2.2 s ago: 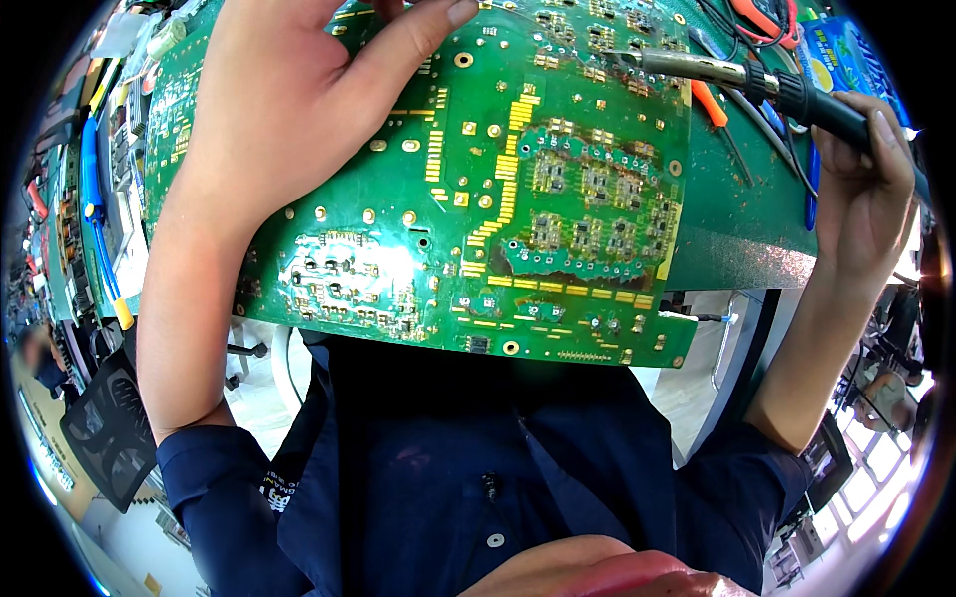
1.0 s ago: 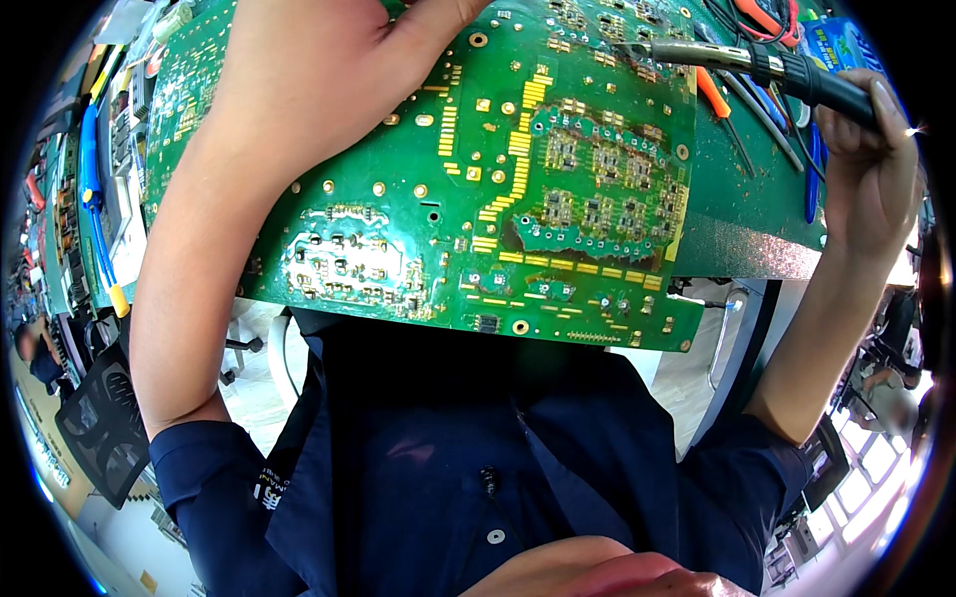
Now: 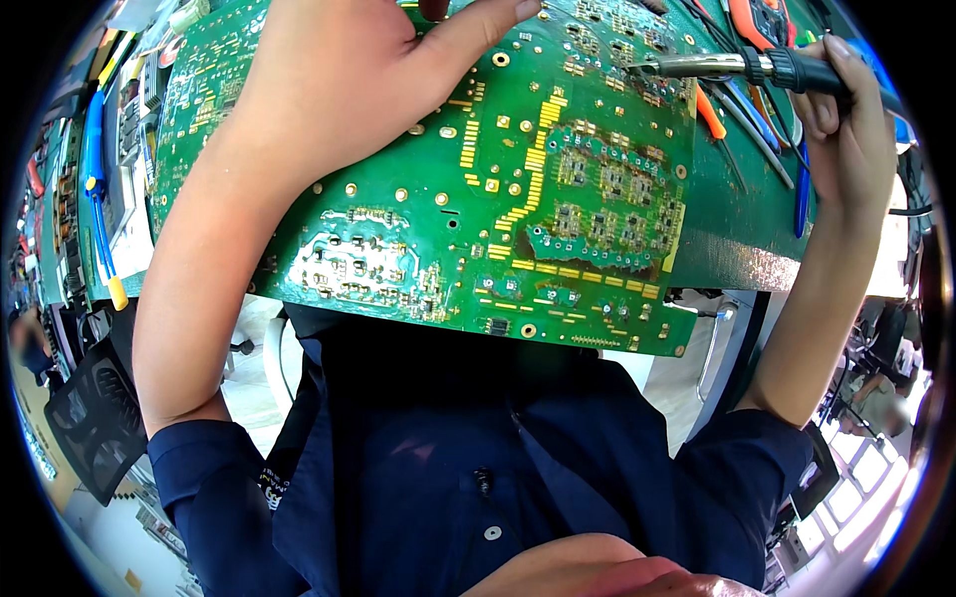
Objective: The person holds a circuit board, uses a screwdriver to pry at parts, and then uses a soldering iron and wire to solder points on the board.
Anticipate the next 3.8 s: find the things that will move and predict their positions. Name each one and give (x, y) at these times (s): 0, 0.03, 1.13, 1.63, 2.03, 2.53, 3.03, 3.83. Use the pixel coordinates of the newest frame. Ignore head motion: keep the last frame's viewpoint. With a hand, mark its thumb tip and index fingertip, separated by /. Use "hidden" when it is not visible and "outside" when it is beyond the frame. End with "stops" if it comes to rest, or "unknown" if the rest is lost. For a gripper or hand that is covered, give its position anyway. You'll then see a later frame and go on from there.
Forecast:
large green circuit board: (448, 157) (448, 155) (452, 157) (451, 159) (449, 157) (444, 149) (440, 138) (441, 146)
soldering iron: (771, 67) (770, 64) (757, 58) (756, 58) (756, 57) (750, 45) (746, 24) (734, 28)
left hand: outside outside outside (489, 0)/outside (490, 3)/outside (498, 12)/(524, 0) (492, 4)/outside (512, 14)/outside

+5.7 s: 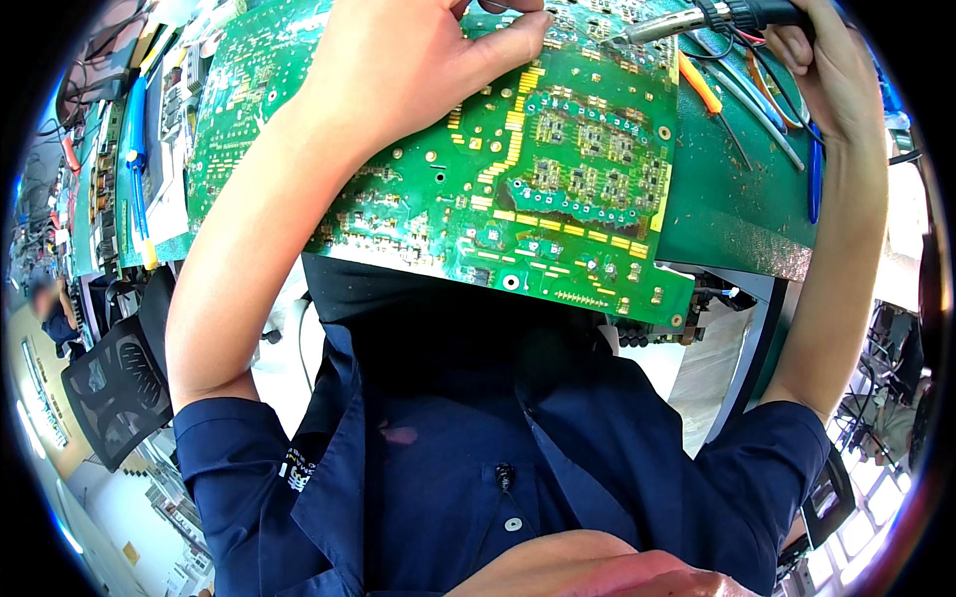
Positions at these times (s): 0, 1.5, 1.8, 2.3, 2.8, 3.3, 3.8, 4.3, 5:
thin solder wire: (563, 22) (580, 37) stops
left hand: (519, 17)/(504, 4) (545, 33)/(528, 19) (534, 35)/(516, 23) (535, 37)/(512, 25) (538, 42)/(513, 32) (540, 42)/(509, 32) (536, 41)/(505, 32) (537, 31)/(504, 23) (541, 41)/(514, 31)

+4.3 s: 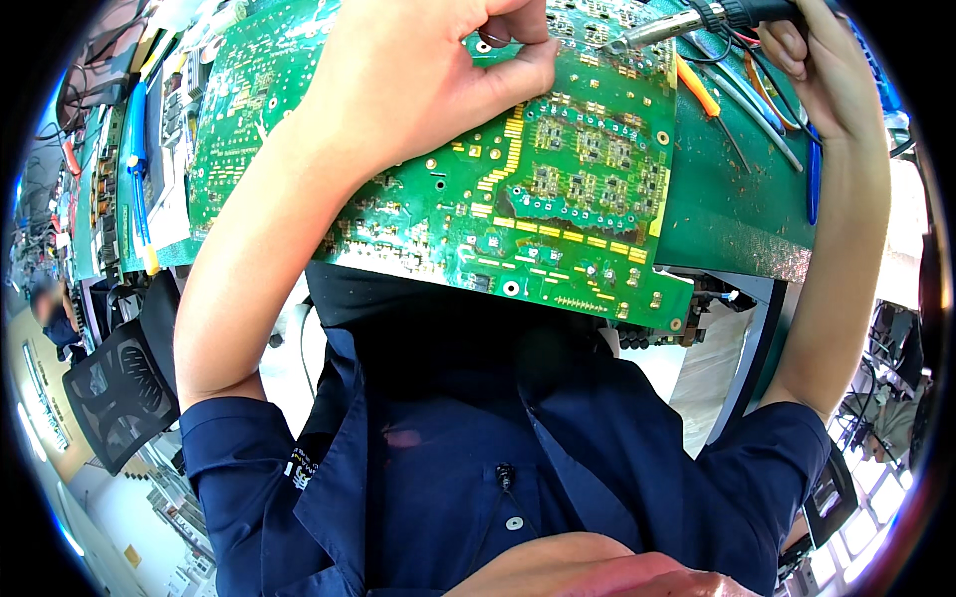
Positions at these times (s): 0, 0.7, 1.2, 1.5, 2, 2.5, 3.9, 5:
soldering iron: (723, 12) (728, 12) (727, 13) (726, 12) (727, 13) (727, 10) (737, 3) (746, 8)
left hand: (535, 38)/(502, 30) (539, 47)/(512, 38) (540, 51)/(509, 42) (539, 48)/(508, 37) (542, 42)/(517, 35) (545, 44)/(521, 34) outside outside

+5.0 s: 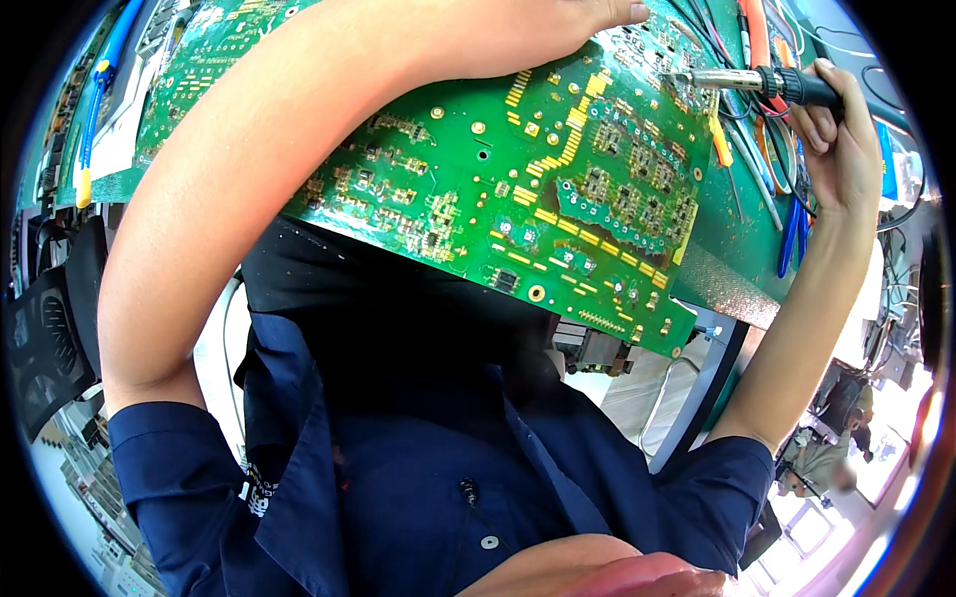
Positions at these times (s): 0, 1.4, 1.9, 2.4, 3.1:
large green circuit board: (481, 101) (510, 97) (510, 94) (504, 88) (479, 93)
soldering iron: (781, 84) (779, 97) (775, 94) (766, 90) (757, 80)
left hand: (633, 3)/outside (629, 22)/(580, 9) (635, 9)/outside outside (615, 9)/outside
right hand: (825, 53)/(804, 62) (824, 68)/(796, 67) (818, 63)/(791, 58) (813, 64)/(788, 69) (795, 49)/(776, 65)

